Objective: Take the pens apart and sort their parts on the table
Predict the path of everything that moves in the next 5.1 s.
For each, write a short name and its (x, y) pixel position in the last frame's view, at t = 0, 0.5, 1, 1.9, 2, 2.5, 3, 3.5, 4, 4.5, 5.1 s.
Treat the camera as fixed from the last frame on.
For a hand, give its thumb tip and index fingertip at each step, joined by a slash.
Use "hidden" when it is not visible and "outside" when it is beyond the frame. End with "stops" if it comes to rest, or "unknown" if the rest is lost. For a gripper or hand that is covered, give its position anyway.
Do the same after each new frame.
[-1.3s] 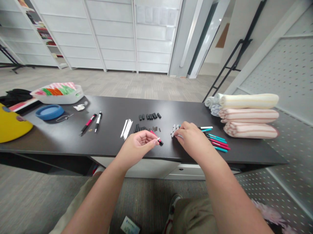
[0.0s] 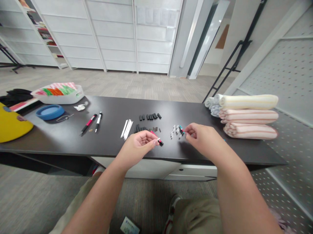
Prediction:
right hand: (187, 135)/(185, 133) (188, 142)/(182, 141) (184, 137)/(180, 139) (181, 139)/(179, 137) (182, 139)/(179, 135) (183, 137)/(182, 133) (179, 138)/(177, 136) (179, 139)/(179, 138) (179, 140)/(179, 142) (182, 137)/(183, 139) (182, 136)/(180, 137)

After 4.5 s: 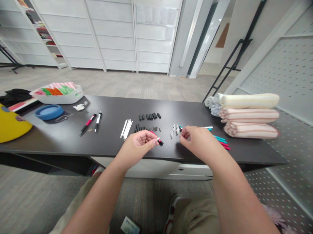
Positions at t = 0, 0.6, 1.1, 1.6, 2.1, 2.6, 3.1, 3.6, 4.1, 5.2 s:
right hand: (182, 137)/(183, 139) (182, 135)/(180, 136) (181, 135)/(179, 136) (181, 135)/(180, 136) (167, 140)/(165, 136) (182, 132)/(181, 133) (182, 138)/(182, 140) (180, 139)/(181, 141) (178, 140)/(177, 142) (183, 138)/(182, 139)

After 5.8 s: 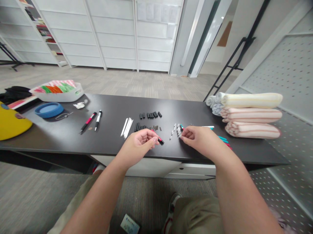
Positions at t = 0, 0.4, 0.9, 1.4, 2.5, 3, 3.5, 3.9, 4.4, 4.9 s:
red pen barrel with black end: (159, 139) (159, 139) (157, 137) (159, 137) (220, 112) (204, 120) stops
white pen: (98, 120) (98, 120) (98, 120) (98, 120) (98, 120) (98, 120) (96, 119) (108, 117) (137, 139) (144, 139)
black pen grip sleeve: hidden hidden hidden hidden hidden hidden hidden (102, 121) (131, 136) (137, 137)
left hand: (158, 139)/(158, 140) (158, 139)/(158, 140) (156, 137)/(155, 138) (138, 123)/(136, 125) (127, 125)/(125, 125) (105, 128)/(104, 128) (98, 128)/(94, 130) (98, 126)/(98, 124) (126, 138)/(128, 136) (133, 137)/(133, 134)
right hand: (184, 138)/(183, 139) (183, 139)/(184, 140) (184, 137)/(185, 139) (163, 141)/(163, 142) (218, 116)/(218, 113) (205, 123)/(203, 120) (207, 116)/(207, 117) (167, 128)/(166, 125) (155, 134)/(161, 147) (155, 137)/(163, 152)

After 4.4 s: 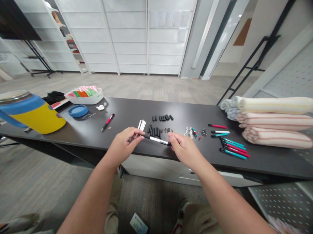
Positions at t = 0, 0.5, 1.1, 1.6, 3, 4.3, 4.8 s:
white pen: (154, 138) (160, 139) (159, 134) (154, 134) (160, 138) stops
black pen grip sleeve: (146, 136) (152, 137) (151, 132) (144, 131) (161, 138) stops
left hand: (142, 138)/(143, 136) (148, 137)/(148, 134) (146, 128)/(147, 129) (153, 131)/(157, 131) (158, 141)/(157, 138) stops
right hand: (168, 135)/(173, 148) (168, 138)/(175, 152) (167, 137)/(163, 141) (160, 138)/(157, 141) (166, 139)/(163, 141) (209, 140)/(211, 142) (208, 140)/(211, 142)

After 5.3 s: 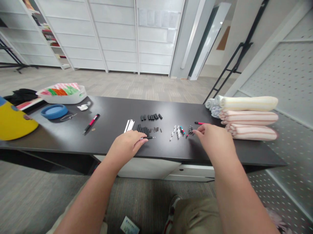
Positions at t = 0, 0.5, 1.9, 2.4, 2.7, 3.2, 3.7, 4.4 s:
right hand: (194, 131)/(197, 133) (149, 144)/(147, 142) (151, 140)/(152, 139) (152, 141)/(151, 140) (152, 140)/(152, 140) (153, 139)/(152, 138) (152, 141)/(151, 139) (150, 142)/(150, 140)

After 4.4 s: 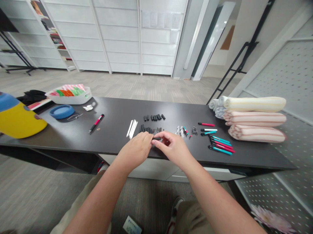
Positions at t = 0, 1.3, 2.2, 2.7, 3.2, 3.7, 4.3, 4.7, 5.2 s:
white pen: (154, 138) (142, 135) (144, 136) (146, 136) (145, 134) (162, 141) (161, 144) (156, 148) (145, 144)
black pen grip sleeve: (157, 138) (171, 126) (163, 130) (167, 115) stops
left hand: (151, 143)/(152, 142) (141, 139)/(136, 143) (144, 139)/(138, 144) (144, 139)/(138, 142) (143, 136)/(141, 136) (158, 144)/(159, 143) (160, 146)/(159, 144) (154, 150)/(153, 148) (142, 146)/(141, 146)
right hand: (154, 142)/(153, 140) (172, 128)/(170, 130) (164, 133)/(165, 131) (169, 115)/(168, 115) (167, 113)/(167, 114) (165, 141)/(168, 151) (165, 143)/(167, 150) (162, 146)/(163, 154) (152, 145)/(151, 147)

